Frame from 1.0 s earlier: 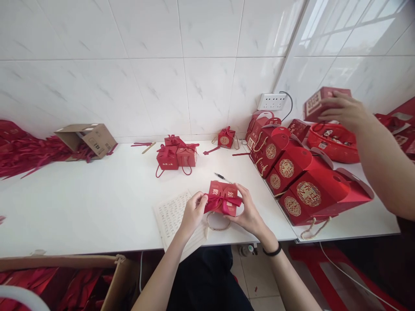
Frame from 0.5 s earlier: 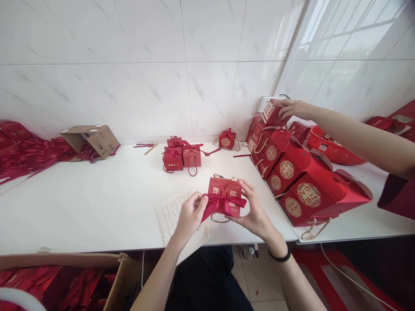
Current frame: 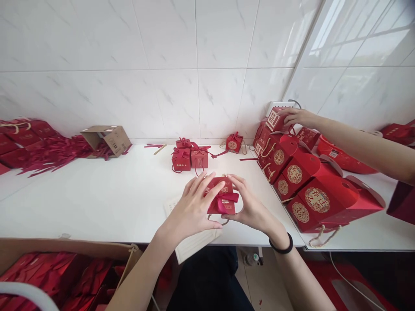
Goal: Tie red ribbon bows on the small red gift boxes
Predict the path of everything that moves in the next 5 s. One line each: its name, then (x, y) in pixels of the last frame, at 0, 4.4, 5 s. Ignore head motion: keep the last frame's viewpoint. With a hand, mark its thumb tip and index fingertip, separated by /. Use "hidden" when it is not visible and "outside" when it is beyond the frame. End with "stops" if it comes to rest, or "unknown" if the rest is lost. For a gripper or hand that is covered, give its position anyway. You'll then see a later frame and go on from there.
small red gift box with ribbon bow and gold cord handles: (220, 196) outside outside
left hand: (222, 223)/(223, 183) outside outside

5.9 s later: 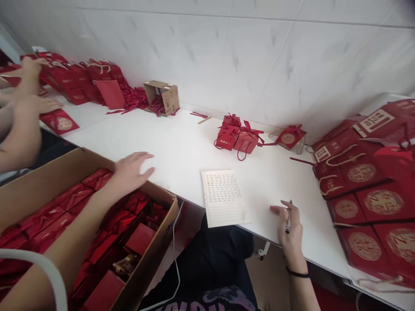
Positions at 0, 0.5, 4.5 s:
small red gift box with gold lettering and red cord handles: (226, 137) (226, 137) (247, 144)
black and clear pen: (289, 217) (264, 202) hidden
left hand: (153, 168)/(154, 158) (248, 165)/(248, 168) (241, 160)/(224, 136)
right hand: (282, 207)/(280, 203) (248, 186)/(251, 195) unknown

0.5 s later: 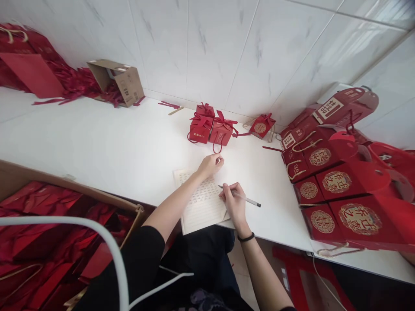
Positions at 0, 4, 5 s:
small red gift box with gold lettering and red cord handles: (200, 130) (219, 139) (46, 237)
left hand: (224, 159)/(224, 162) (215, 157)/(193, 131) outside/(45, 245)

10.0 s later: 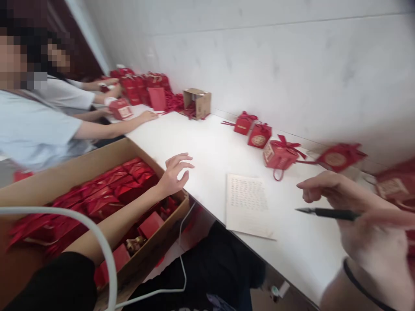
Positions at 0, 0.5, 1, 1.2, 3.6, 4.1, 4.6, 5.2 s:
small red gift box with white label and ribbon bow: (280, 155) (280, 155) (280, 155) (280, 155) (287, 153) (286, 160) (295, 180) (300, 180)
black and clear pen: (329, 213) (299, 236) (300, 226) (297, 226) hidden hidden outside (315, 183)
left hand: (187, 171)/(193, 169) (276, 178)/(278, 181) (277, 184)/(277, 188) (277, 188)/(278, 190) (279, 159)/(284, 153) (277, 146)/(272, 141) (289, 173)/(281, 161) (295, 184)/(293, 164)
right hand: outside/(306, 194) (277, 210)/(277, 215) (276, 207)/(283, 221) (273, 207)/(281, 221) unknown

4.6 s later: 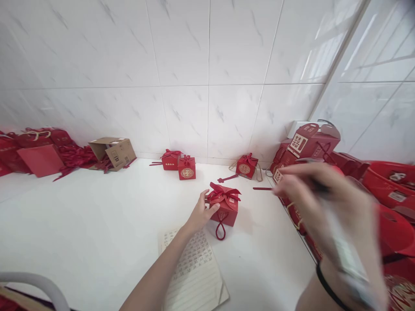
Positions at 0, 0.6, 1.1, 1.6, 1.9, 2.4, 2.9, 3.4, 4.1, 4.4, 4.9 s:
small red gift box with white label and ribbon bow: (224, 207) (225, 209) (232, 207) (231, 217) (229, 227) (240, 216) (236, 224) (241, 229) (246, 249) (250, 254) (256, 256)
black and clear pen: (340, 242) (237, 204) (240, 208) (252, 209) (252, 220) (251, 211) (256, 222) (255, 265) (266, 244) (269, 248) (275, 297)
left hand: (218, 202)/(211, 190) (225, 212)/(219, 191) (213, 199)/(209, 190) (220, 200)/(223, 202) (217, 199)/(221, 204) (228, 223)/(226, 195) (234, 223)/(234, 209) (235, 218)/(235, 214) (235, 230)/(240, 215) (247, 246)/(243, 235) (254, 268)/(255, 226)
right hand: (278, 181)/(273, 176) (235, 196)/(234, 200) (236, 197)/(233, 203) (245, 201)/(244, 206) (243, 208)/(243, 214) (246, 199)/(247, 206) (249, 209)/(249, 213) (251, 240)/(244, 240) (258, 218)/(257, 221) (261, 224)/(258, 228) (265, 263)/(261, 262)

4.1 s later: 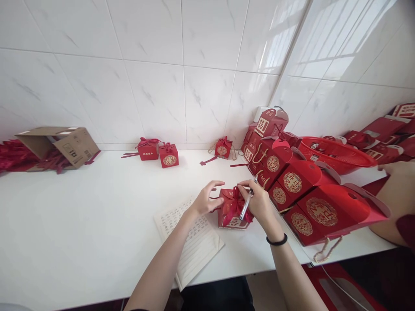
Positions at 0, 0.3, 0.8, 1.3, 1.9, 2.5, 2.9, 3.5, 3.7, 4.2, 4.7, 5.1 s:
small red gift box with white label and ribbon bow: (233, 209) (237, 211) (241, 211) (240, 211) (243, 214) (245, 215) (245, 216) (243, 218) (244, 217) (230, 214) (225, 210) (226, 211)
black and clear pen: (247, 201) (250, 203) (256, 230) (262, 222) (260, 219) (270, 214) (266, 207) (261, 198) (258, 195) (268, 231) (248, 238) (236, 241)
left hand: (223, 198)/(226, 186) (233, 207)/(229, 201) (239, 220)/(237, 192) (237, 221)/(235, 188) (242, 209)/(242, 198) (244, 207)/(247, 199) (245, 205)/(246, 205) (244, 211)/(245, 208) (243, 212)/(239, 193) (218, 184)/(215, 179) (220, 195)/(218, 186) (223, 199)/(222, 195)
right hand: (240, 185)/(239, 187) (243, 188)/(241, 192) (248, 212)/(245, 213) (257, 204)/(253, 204) (252, 202)/(249, 202) (262, 196)/(262, 199) (258, 192)/(258, 195) (255, 184)/(255, 188) (245, 182)/(246, 184) (249, 210)/(247, 215) (237, 224)/(235, 221) (231, 223)/(225, 223)

